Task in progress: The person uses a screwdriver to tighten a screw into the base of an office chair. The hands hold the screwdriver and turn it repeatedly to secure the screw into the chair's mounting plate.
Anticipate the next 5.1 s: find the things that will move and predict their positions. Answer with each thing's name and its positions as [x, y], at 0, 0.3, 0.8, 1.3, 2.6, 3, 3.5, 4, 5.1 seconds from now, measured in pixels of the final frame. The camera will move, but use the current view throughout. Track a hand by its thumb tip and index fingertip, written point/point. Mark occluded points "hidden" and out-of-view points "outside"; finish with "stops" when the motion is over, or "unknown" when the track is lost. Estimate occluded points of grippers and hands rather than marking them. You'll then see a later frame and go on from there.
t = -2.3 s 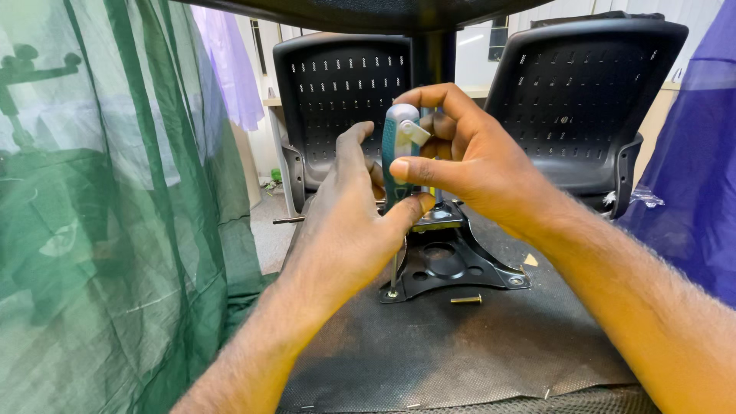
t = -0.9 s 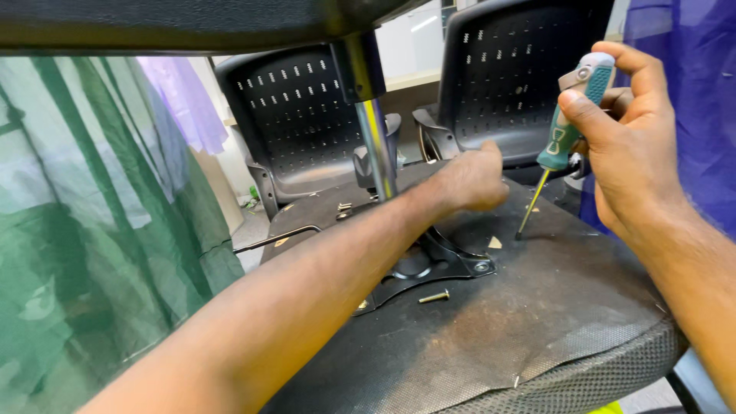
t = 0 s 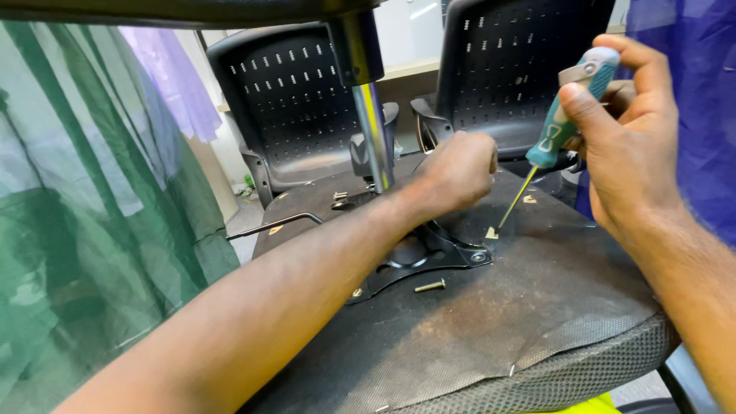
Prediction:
green and grey screwdriver: [552, 138] [543, 131] [533, 127] [528, 130] [485, 162] [474, 164] [470, 159] [470, 157] [465, 162]
silver mounting screw: hidden [470, 246] [477, 259] [474, 260] [469, 268] [474, 265] [473, 264] [457, 261] hidden
long silver bolt: [430, 286] [430, 286] [430, 286] [430, 286] [430, 286] [430, 286] [430, 286] [430, 286] [376, 325]
left hand: [476, 179]/[477, 182] [475, 236]/[474, 226] [482, 247]/[481, 241] [473, 257]/[468, 237] [468, 179]/[450, 151] [492, 142]/[462, 116] [480, 137]/[461, 142] [480, 163]/[444, 131] [507, 257]/[467, 264]
right hand: [568, 92]/[602, 46] [567, 84]/[605, 40] [560, 78]/[598, 31] [550, 80]/[587, 32] [477, 109]/[492, 52] [457, 111]/[468, 63] [479, 115]/[467, 59] [457, 121]/[486, 59] [464, 125]/[467, 64]

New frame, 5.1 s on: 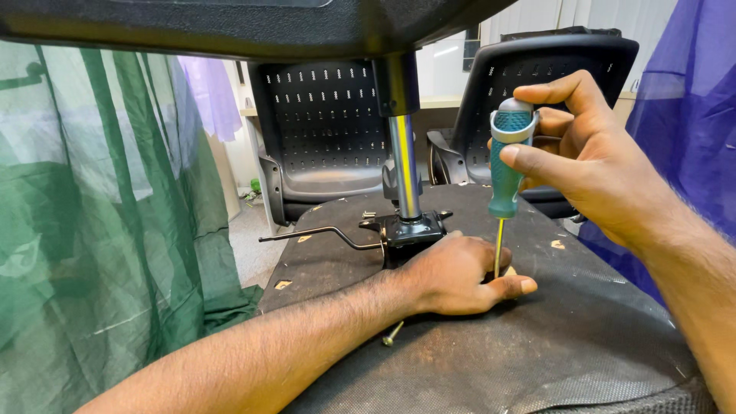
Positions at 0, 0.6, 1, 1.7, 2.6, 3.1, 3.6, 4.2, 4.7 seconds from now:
green and grey screwdriver: [505, 190] [507, 198] [507, 198] [522, 202] [516, 192] [518, 192] [520, 199] [514, 192] [512, 200]
long silver bolt: [393, 334] [386, 318] stops
left hand: [531, 287]/[487, 289] [527, 180]/[492, 153] [509, 161]/[492, 146] [547, 188]/[495, 121] [541, 190]/[495, 110] [517, 173]/[516, 129] [534, 178]/[488, 107] [511, 178]/[486, 139] [525, 180]/[491, 112]
right hand: [511, 155]/[521, 101] [501, 141]/[521, 98] [528, 128]/[513, 107] [516, 139]/[526, 105] [508, 154]/[514, 103] [550, 139]/[518, 94] [521, 146]/[530, 103] [528, 152]/[521, 98] [529, 152]/[525, 105]

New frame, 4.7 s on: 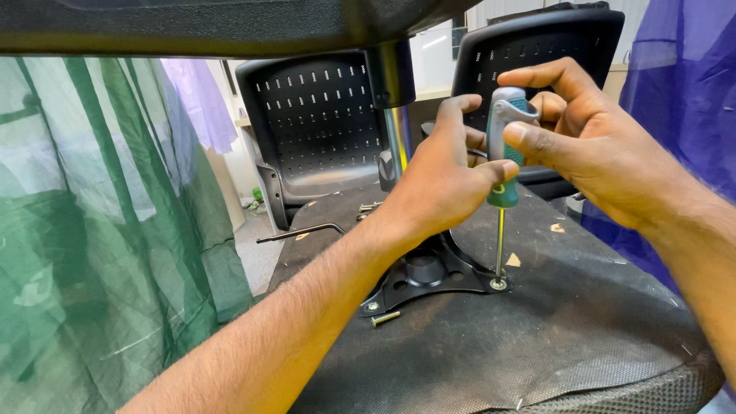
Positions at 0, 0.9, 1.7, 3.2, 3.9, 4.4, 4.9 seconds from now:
left hand: [513, 166]/[473, 98] [517, 172]/[480, 100] [521, 172]/[465, 92] [483, 162]/[475, 112] [500, 156]/[473, 112] [485, 156]/[463, 119] [502, 173]/[473, 121]
right hand: [515, 137]/[507, 89] [496, 149]/[502, 92] [487, 152]/[500, 91] [505, 143]/[474, 94] [503, 137]/[486, 97] [508, 145]/[495, 92] [493, 148]/[486, 96]

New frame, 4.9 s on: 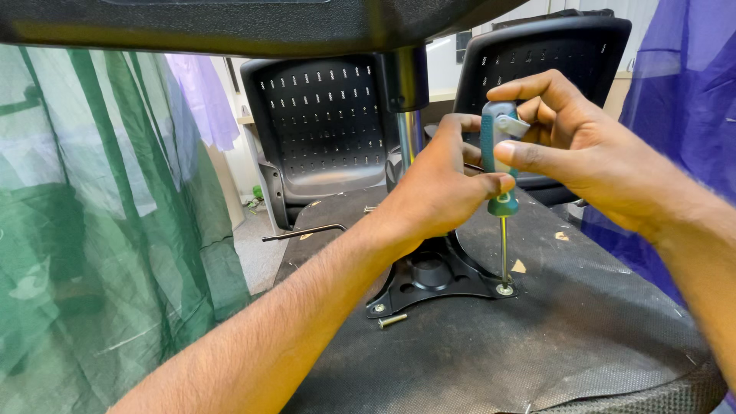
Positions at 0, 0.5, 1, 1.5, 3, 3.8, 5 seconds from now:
left hand: [507, 179]/[478, 127] [518, 189]/[480, 129] [506, 175]/[477, 121] [516, 183]/[461, 109] [499, 173]/[476, 131] [502, 176]/[474, 128] [511, 189]/[484, 144]
right hand: [498, 154]/[492, 103] [507, 162]/[508, 105] [514, 150]/[509, 103] [504, 159]/[514, 104] [522, 149]/[511, 110] [509, 153]/[505, 102] [516, 162]/[506, 105]

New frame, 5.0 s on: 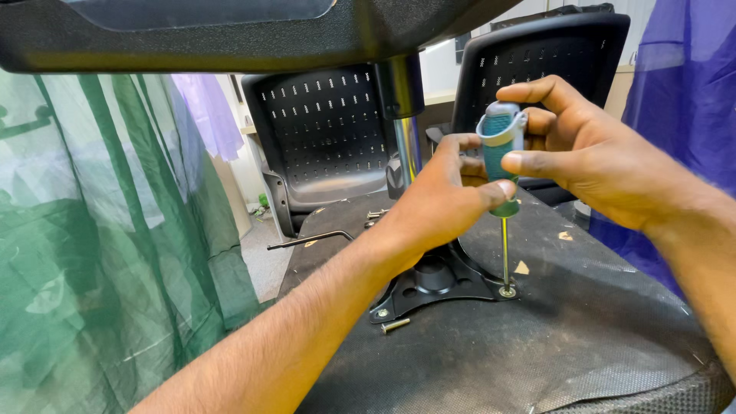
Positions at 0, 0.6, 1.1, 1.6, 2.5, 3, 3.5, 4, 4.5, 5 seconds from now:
left hand: [509, 189]/[480, 144] [505, 176]/[502, 137] [533, 188]/[473, 111] [504, 180]/[487, 138] [506, 175]/[486, 134] [519, 186]/[473, 134] [524, 175]/[479, 119] [519, 190]/[475, 130] [509, 182]/[492, 137] [539, 193]/[483, 120]
right hand: [512, 161]/[500, 105] [512, 144]/[492, 105] [489, 168]/[497, 102] [518, 157]/[504, 107] [521, 153]/[510, 106] [511, 161]/[516, 99] [518, 154]/[512, 107] [507, 163]/[496, 110] [509, 158]/[492, 112] [507, 164]/[510, 105]

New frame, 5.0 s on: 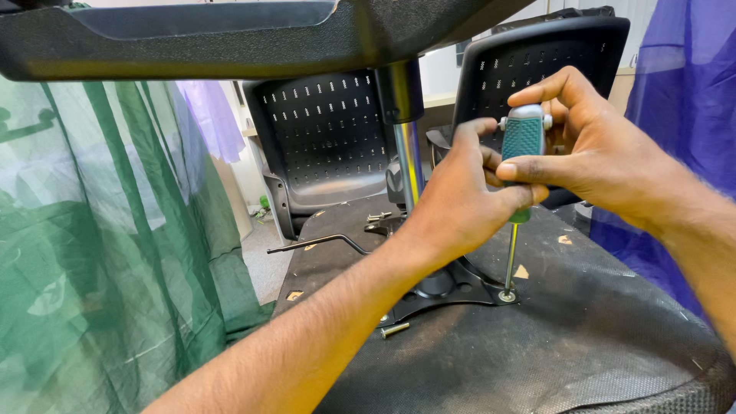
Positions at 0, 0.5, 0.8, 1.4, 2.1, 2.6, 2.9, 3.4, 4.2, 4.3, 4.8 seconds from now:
green and grey screwdriver: [519, 201] [512, 198] [515, 198] [511, 199] [509, 203] [509, 203] [511, 201] [521, 200] [504, 199] stops
left hand: [541, 196]/[485, 123] [502, 184]/[487, 134] [510, 188]/[478, 135] [508, 185]/[482, 130] [528, 185]/[485, 128] [522, 188]/[487, 140] [527, 186]/[482, 128] [531, 193]/[488, 141] [503, 185]/[478, 142] [519, 192]/[476, 140] [516, 188]/[472, 137]
right hand: [508, 166]/[512, 108] [538, 160]/[515, 106] [532, 165]/[527, 111] [530, 158]/[514, 111] [502, 162]/[504, 113] [518, 161]/[502, 112] [499, 157]/[498, 110] [528, 165]/[526, 110] [514, 161]/[498, 110] [504, 167]/[497, 114] [503, 158]/[502, 112]

